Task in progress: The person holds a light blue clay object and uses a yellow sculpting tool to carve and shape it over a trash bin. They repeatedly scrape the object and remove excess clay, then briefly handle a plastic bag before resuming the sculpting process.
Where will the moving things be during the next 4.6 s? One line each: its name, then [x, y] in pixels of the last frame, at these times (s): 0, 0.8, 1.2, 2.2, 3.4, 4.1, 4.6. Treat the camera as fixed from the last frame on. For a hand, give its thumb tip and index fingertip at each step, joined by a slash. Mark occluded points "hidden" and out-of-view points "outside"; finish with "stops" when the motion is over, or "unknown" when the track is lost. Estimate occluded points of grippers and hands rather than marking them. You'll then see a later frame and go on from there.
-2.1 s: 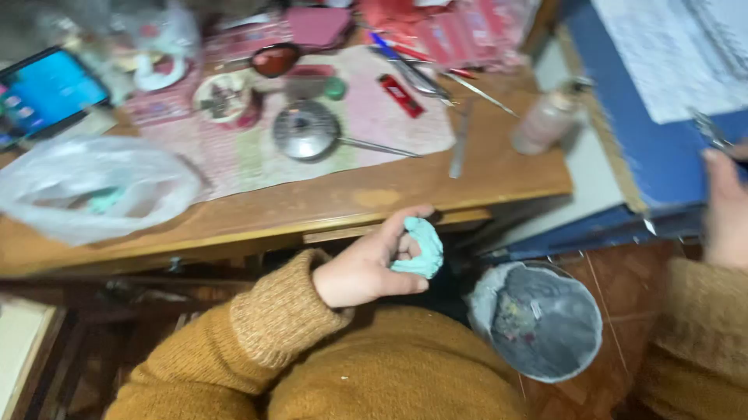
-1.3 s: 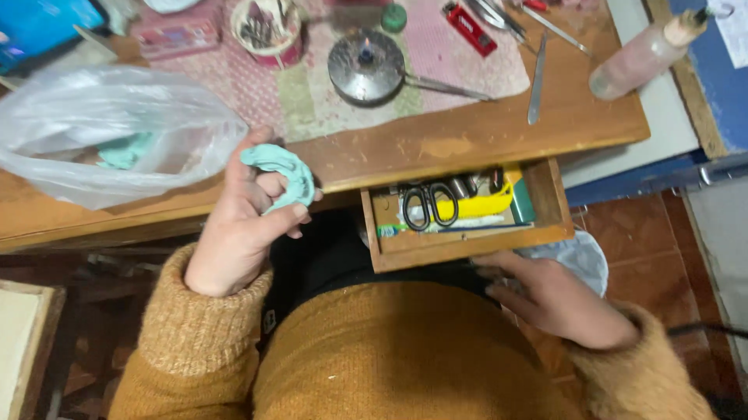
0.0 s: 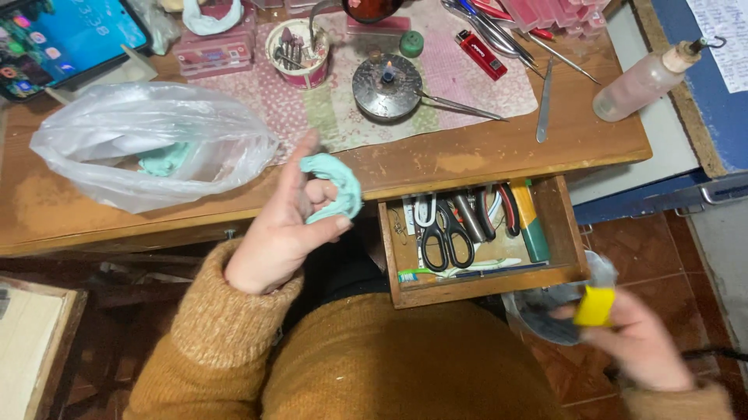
light blue horseshoe-shaped dental cast: [342, 184] [577, 233] [701, 322] [710, 374] [699, 361] [675, 348] [661, 344]
yellow utility knife: [595, 302] [616, 236] [696, 353] [707, 363] [706, 362] [680, 353] [661, 349]
left hand: [344, 224]/[318, 134] [562, 271]/[590, 199] [668, 341]/[727, 296] [688, 372]/[728, 358] [678, 378]/[718, 338] [662, 365]/[685, 324] [648, 362]/[671, 322]
right hand: [581, 336]/[572, 304] [613, 250]/[615, 232] [722, 348]/[701, 328] [685, 390]/[720, 373] [728, 386]/[684, 350] [699, 367]/[660, 342] [684, 363]/[637, 348]

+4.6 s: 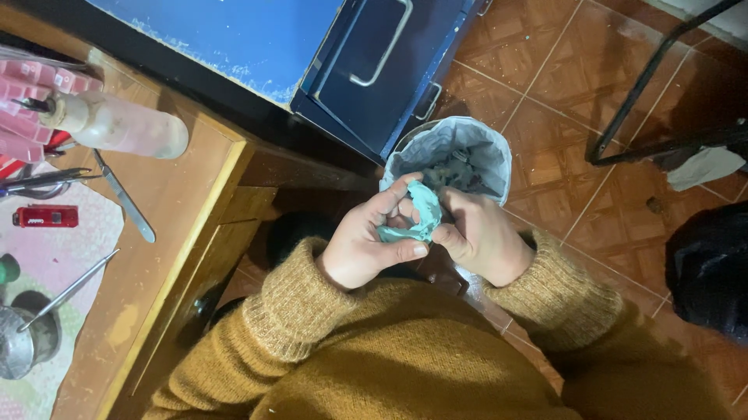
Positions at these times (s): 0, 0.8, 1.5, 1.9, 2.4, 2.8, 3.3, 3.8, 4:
light blue horseshoe-shaped dental cast: [425, 216] [425, 231] [417, 219] [410, 212] [412, 206] [410, 204] [406, 199] [402, 196] [408, 209]
yellow utility knife: [444, 207] [452, 210] [435, 215] [430, 216] [438, 209] [430, 213] [430, 208] [419, 208] [435, 208]
left hand: [422, 254]/[422, 178] [412, 271]/[426, 189] [411, 259]/[415, 183] [411, 250]/[405, 173] [404, 237]/[398, 166] [404, 234]/[391, 164] [400, 229]/[391, 161] [397, 225]/[385, 160] [386, 226]/[384, 168]
right hand: [431, 235]/[440, 217] [430, 268]/[457, 208] [416, 247]/[436, 203] [411, 228]/[429, 217] [408, 227]/[441, 205] [407, 231]/[433, 203] [402, 218]/[434, 201] [401, 224]/[429, 211] [406, 228]/[439, 204]

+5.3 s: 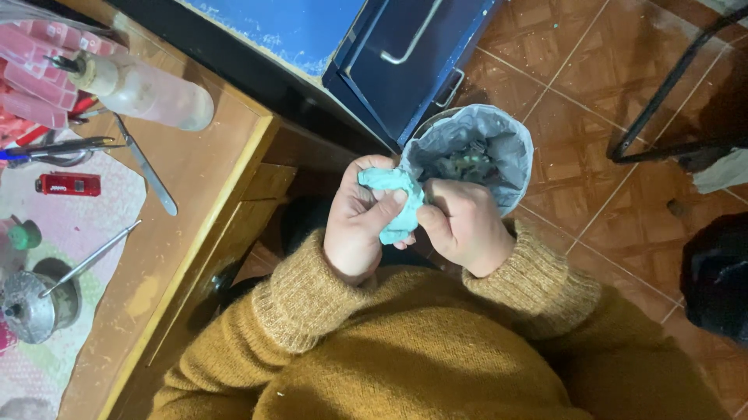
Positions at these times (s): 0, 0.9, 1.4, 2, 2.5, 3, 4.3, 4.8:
light blue horseshoe-shaped dental cast: [408, 195] [404, 190] [424, 204] [417, 194] [411, 181] [400, 173] [416, 197] [416, 206]
yellow utility knife: [425, 197] [436, 207] [451, 208] [444, 198] [438, 190] [427, 210] [452, 189] [450, 194]
left hand: [400, 192]/[392, 165] [396, 190]/[378, 164] [416, 215]/[420, 178] [410, 202]/[410, 173] [404, 188]/[400, 161] [397, 184]/[389, 158] [415, 214]/[425, 180] [413, 219]/[429, 186]
right hand: [416, 212]/[428, 206] [426, 219]/[426, 193] [429, 280]/[444, 195] [420, 260]/[426, 199] [418, 245]/[441, 184] [406, 223]/[413, 193] [435, 239]/[465, 182] [439, 245]/[469, 191]

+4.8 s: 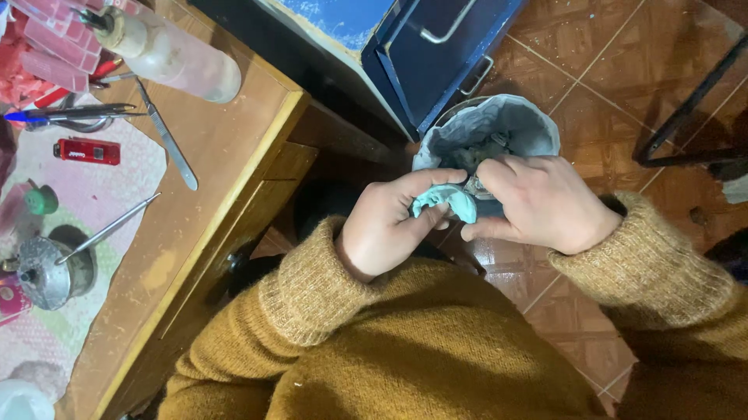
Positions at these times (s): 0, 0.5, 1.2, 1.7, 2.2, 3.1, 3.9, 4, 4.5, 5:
light blue horseshoe-shaped dental cast: [446, 196] [440, 179] [440, 180] [439, 174] [447, 197] [450, 208] [438, 180] [439, 178] [446, 195] [451, 208]
yellow utility knife: [479, 187] [473, 188] [470, 182] [481, 173] [484, 194] [485, 201] [477, 189] [478, 186] [482, 188] [475, 192]
left hand: [442, 209]/[462, 176] [438, 192]/[448, 163] [436, 189]/[446, 165] [435, 186]/[450, 163] [442, 208]/[462, 184] [445, 219]/[461, 196] [438, 192]/[443, 166] [438, 191]/[441, 164] [444, 205]/[456, 176] [447, 217]/[455, 183]
right hand: [465, 238]/[499, 184] [460, 212]/[500, 192] [455, 213]/[495, 184] [456, 220]/[493, 177] [459, 244]/[503, 192] [473, 267]/[495, 197] [452, 208]/[483, 196] [455, 201]/[483, 193] [455, 226]/[480, 175] [449, 224]/[472, 191]

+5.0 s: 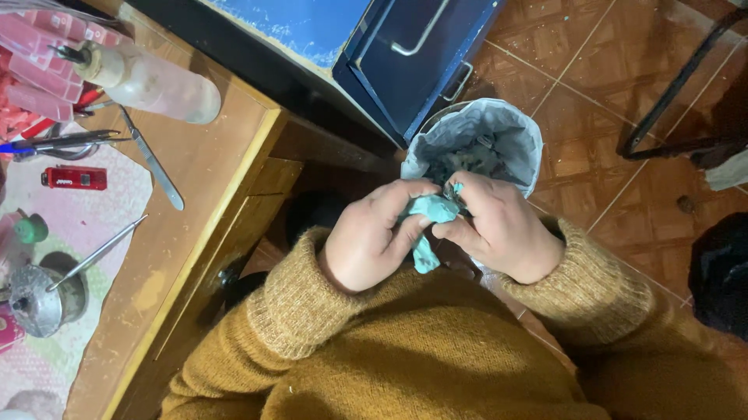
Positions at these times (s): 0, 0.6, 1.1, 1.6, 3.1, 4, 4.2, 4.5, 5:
light blue horseshoe-shaped dental cast: [430, 211] [429, 191] [417, 194] [428, 209] [427, 203] [417, 246] [420, 245] [426, 243] [432, 239]
yellow utility knife: [453, 194] [452, 195] [499, 151] [490, 160] hidden [443, 191] [436, 196] [439, 202] [442, 204]
left hand: [427, 220]/[433, 186] [418, 199]/[420, 174] [420, 195]/[430, 168] [428, 213]/[440, 182] [414, 206]/[418, 181] [425, 227]/[430, 224] [426, 235]/[426, 215] [429, 236]/[423, 208] [428, 231]/[424, 207]
right hand: [430, 227]/[451, 193] [442, 204]/[449, 212] [496, 160]/[513, 151] [494, 169]/[493, 169] [435, 209]/[448, 209] [425, 222]/[450, 189] [421, 221]/[449, 198] [421, 227]/[448, 202] [425, 227]/[451, 211]

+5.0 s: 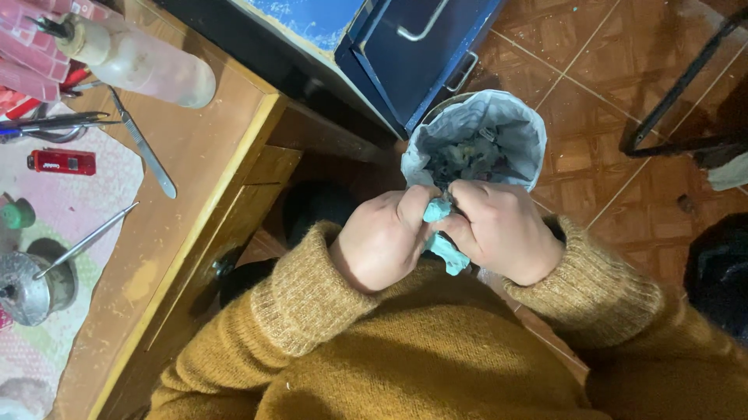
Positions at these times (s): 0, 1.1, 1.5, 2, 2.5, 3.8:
light blue horseshoe-shaped dental cast: [438, 234] [438, 247] [435, 254] [442, 243] [445, 241] [445, 238]
left hand: [434, 226]/[432, 201] [448, 235]/[442, 208] [444, 240]/[444, 221] [441, 230]/[437, 211] [446, 228]/[435, 215] [445, 219]/[449, 197]
right hand: [431, 222]/[458, 206] [444, 228]/[476, 190] [442, 233]/[482, 204] [447, 217]/[478, 206] [451, 214]/[481, 210] [445, 221]/[483, 209]

